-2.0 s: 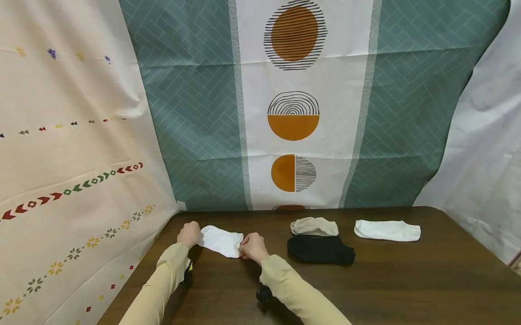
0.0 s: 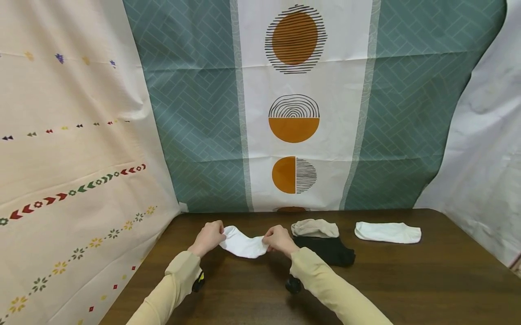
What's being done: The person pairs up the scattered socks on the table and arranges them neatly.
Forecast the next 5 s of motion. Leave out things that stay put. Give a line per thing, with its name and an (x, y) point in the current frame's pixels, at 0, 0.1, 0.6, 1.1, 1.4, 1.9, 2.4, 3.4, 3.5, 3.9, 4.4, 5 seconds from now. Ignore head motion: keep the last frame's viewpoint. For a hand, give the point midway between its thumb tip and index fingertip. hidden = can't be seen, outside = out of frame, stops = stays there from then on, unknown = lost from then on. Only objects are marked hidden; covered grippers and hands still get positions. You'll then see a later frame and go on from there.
white ankle sock: (243, 245) (246, 245) (256, 248) (267, 250) (274, 252) (284, 255) (295, 259) (316, 268) (316, 269) (327, 277) (332, 280) (336, 283)
left hand: (220, 236) (221, 235) (231, 238) (239, 242) (244, 244) (255, 248) (265, 250) (284, 262) (285, 262) (292, 270) (295, 279) (299, 285)
right hand: (262, 243) (264, 243) (274, 243) (286, 245) (294, 246) (305, 248) (316, 251) (335, 259) (336, 259) (347, 265) (354, 272) (359, 277)

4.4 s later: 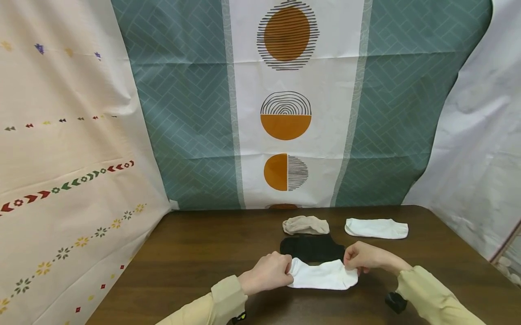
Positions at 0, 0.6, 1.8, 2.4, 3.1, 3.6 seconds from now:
left hand: (285, 276) (289, 282) (306, 245) (302, 244) (283, 242) (277, 233)
right hand: (344, 268) (348, 273) (333, 245) stops

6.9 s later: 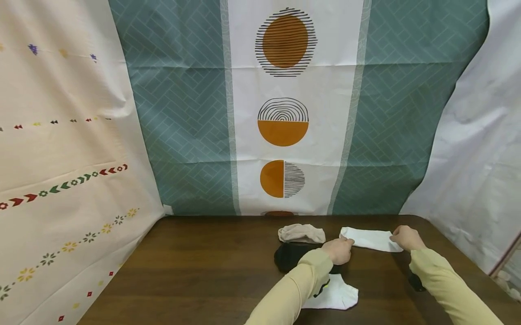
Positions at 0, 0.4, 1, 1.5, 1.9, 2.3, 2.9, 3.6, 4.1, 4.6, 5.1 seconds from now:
white ankle sock: hidden hidden (372, 244) (369, 244) (369, 244) (368, 245) (367, 245) (360, 242) (350, 240) (339, 238) (330, 240)
left hand: (350, 248) (353, 249) (348, 252) (338, 241) (338, 240) (339, 242) (339, 241) (334, 232) (321, 229) (308, 226) (298, 228)

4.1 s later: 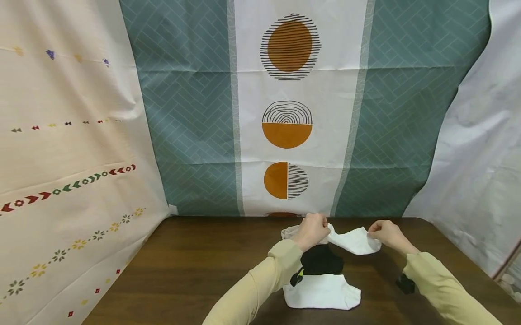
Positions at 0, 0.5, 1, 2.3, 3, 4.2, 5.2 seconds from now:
white ankle sock: (353, 241) (342, 239) (333, 240) (324, 268) (323, 284) (323, 287) hidden
left hand: (324, 229) (311, 226) (302, 228) (289, 258) (285, 274) (283, 286) unknown
right hand: (368, 236) (361, 234) (355, 236) (346, 260) (345, 273) (345, 278) unknown

